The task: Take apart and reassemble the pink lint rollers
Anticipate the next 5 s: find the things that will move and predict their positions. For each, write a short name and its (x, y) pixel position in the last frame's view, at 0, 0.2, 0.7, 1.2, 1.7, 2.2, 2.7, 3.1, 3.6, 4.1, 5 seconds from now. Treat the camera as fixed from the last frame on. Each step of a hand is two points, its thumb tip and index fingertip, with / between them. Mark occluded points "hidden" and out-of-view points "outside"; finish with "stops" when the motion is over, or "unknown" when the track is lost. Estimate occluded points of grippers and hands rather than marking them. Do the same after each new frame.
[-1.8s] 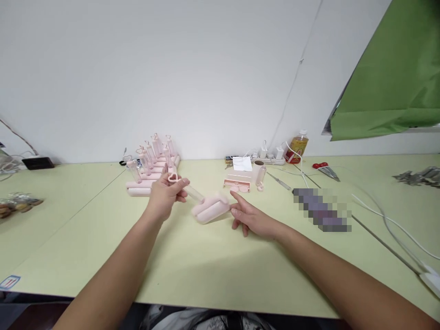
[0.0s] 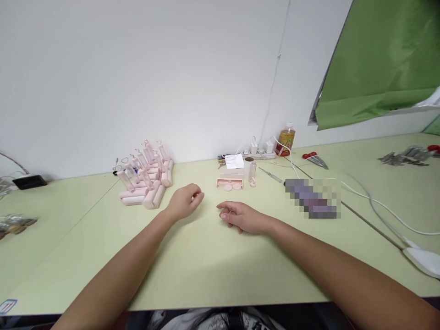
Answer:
white adhesive roll: (248, 167) (248, 167) (247, 167) (232, 153) (217, 210) (218, 212) (219, 212) (220, 211) (216, 208) (219, 212) (213, 204)
round pink end cap: (236, 186) (236, 186) (236, 186) (236, 186) (237, 193) (237, 201) (237, 200) (236, 200) (233, 197) (230, 205) (221, 197)
left hand: (201, 193)/(199, 197) (226, 179)/(226, 181) (246, 165)/(250, 162) (231, 148)/(228, 151) (221, 202)/(215, 196) (222, 214)/(214, 195) (222, 218)/(221, 202) (225, 219)/(224, 202) (223, 215)/(220, 201) (227, 221)/(227, 203) (221, 210)/(218, 199)
right hand: (221, 215)/(216, 209) (222, 217)/(216, 210) (221, 219)/(215, 211) (227, 206)/(223, 198) (233, 201)/(231, 197) (237, 204)/(235, 199) (239, 205)/(234, 203) (233, 198)/(232, 193) (231, 191)/(234, 196) (227, 197)/(223, 199) (237, 194)/(233, 184)

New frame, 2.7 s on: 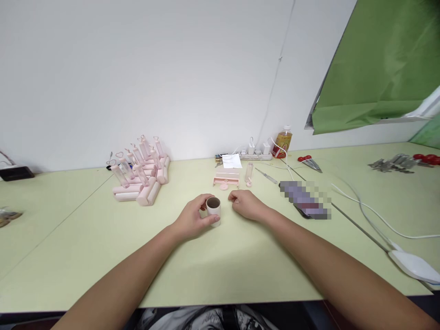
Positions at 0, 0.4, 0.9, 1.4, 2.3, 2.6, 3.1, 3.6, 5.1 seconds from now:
white adhesive roll: (214, 211) (215, 210) (211, 207) (214, 211) (208, 203) (209, 203) (206, 209) (207, 211) (191, 196)
round pink end cap: (232, 199) (232, 199) (229, 196) (225, 204) (217, 195) (218, 196) (210, 194) (207, 195) hidden
left hand: (217, 217)/(216, 201) (220, 218)/(219, 201) (218, 213)/(216, 200) (222, 220)/(223, 202) (216, 208)/(214, 198) (217, 209)/(214, 199) (211, 202)/(208, 189) (211, 201)/(208, 193) (188, 184)/(188, 186)
right hand: (234, 205)/(229, 202) (229, 198)/(228, 192) (227, 190)/(230, 195) (223, 195)/(219, 198) (232, 194)/(229, 183) (233, 205)/(228, 186) (230, 200)/(223, 186) (225, 202)/(222, 195) (218, 211)/(221, 211)

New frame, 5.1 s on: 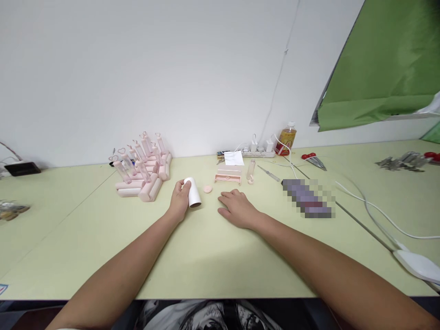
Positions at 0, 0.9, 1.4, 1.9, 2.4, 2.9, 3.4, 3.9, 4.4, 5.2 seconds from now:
white adhesive roll: (192, 192) (202, 194) (200, 197) (204, 193) (209, 192) (210, 193) (218, 196) (216, 198) (214, 200) (212, 202)
round pink end cap: (208, 189) (219, 195) (222, 198) (226, 202) (225, 189) (228, 190) (231, 191) (229, 188) (222, 188) hidden
left hand: (189, 181)/(189, 183) (205, 179)/(207, 184) (199, 184)/(197, 191) (197, 189)/(197, 185) (199, 189)/(201, 190) (201, 189)/(204, 192) (214, 196)/(214, 195) (218, 206)/(219, 200) (218, 205)/(218, 194) (216, 203)/(214, 188)
right hand: (219, 208)/(222, 208) (219, 210)/(214, 203) (224, 206)/(221, 208) (230, 208)/(229, 208) (225, 193)/(227, 189) (227, 191)/(225, 191) (229, 188)/(226, 182) (224, 197)/(228, 176) (219, 207)/(217, 184) (235, 190)/(234, 185)

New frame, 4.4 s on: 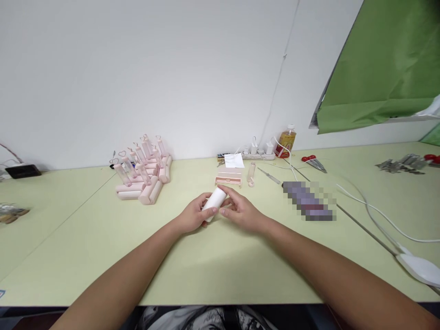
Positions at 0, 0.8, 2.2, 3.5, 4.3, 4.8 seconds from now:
white adhesive roll: (214, 203) (213, 205) (203, 200) (205, 196) (208, 197) (209, 198)
pink roller frame: (228, 181) (229, 181) (221, 196) (217, 189) (217, 197) (217, 189)
left hand: (219, 208)/(218, 197) (216, 206)/(215, 191) (204, 196)/(202, 185) (210, 196)/(201, 180) (210, 200)/(206, 182) (211, 200)/(204, 183)
right hand: (219, 210)/(217, 186) (235, 192)/(235, 187) (230, 207)/(226, 204) (221, 208)/(214, 208) (220, 210)/(211, 208) (218, 211)/(208, 204)

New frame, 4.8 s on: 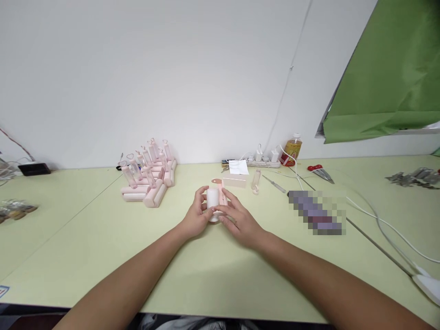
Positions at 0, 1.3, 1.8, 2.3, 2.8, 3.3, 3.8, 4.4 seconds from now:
pink roller frame: (222, 195) (224, 200) (225, 202) (224, 206) (226, 207) (226, 204) (222, 204) (225, 197)
left hand: (216, 206)/(209, 188) (216, 211)/(210, 190) (215, 209)/(207, 188) (214, 199)/(210, 186) (215, 199)/(211, 187) (215, 200)/(209, 186) (212, 202)/(206, 187) (218, 203)/(221, 207)
right hand: (222, 218)/(213, 210) (225, 210)/(222, 195) (222, 215)/(219, 195) (216, 218)/(213, 209) (214, 219)/(216, 208) (218, 217)/(216, 207) (215, 220)/(214, 206) (223, 210)/(218, 207)

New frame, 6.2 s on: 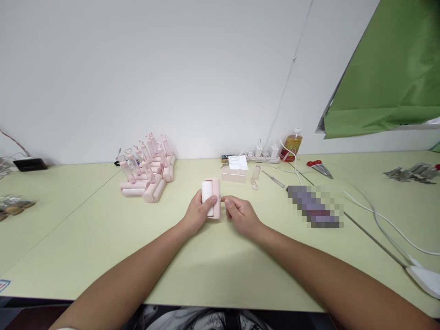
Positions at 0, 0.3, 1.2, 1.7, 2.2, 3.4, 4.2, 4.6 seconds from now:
white adhesive roll: (208, 197) (210, 198) (203, 195) (204, 197) (205, 197) (207, 200) (205, 199) (195, 197)
pink roller frame: (217, 198) (219, 203) (210, 195) (212, 198) (213, 199) (216, 203) (212, 203) (202, 200)
clear roller handle: (256, 173) (250, 175) (230, 179) (225, 200) (226, 203) (229, 206) (227, 211) (215, 209)
small pink hanging loop: (255, 186) (255, 186) (255, 186) (255, 186) (255, 186) (255, 186) (243, 192) (238, 195)
left hand: (217, 195)/(214, 195) (219, 198)/(215, 197) (209, 190)/(209, 193) (211, 194)/(211, 193) (212, 194)/(210, 194) (219, 203)/(215, 195) (216, 201)/(207, 194) (201, 198)/(191, 191)
right hand: (226, 199)/(219, 200) (249, 178)/(250, 170) (244, 193)/(233, 187) (231, 206)/(221, 198) (230, 206)/(221, 200) (228, 209)/(223, 204) (250, 188)/(248, 182) (238, 194)/(237, 192)

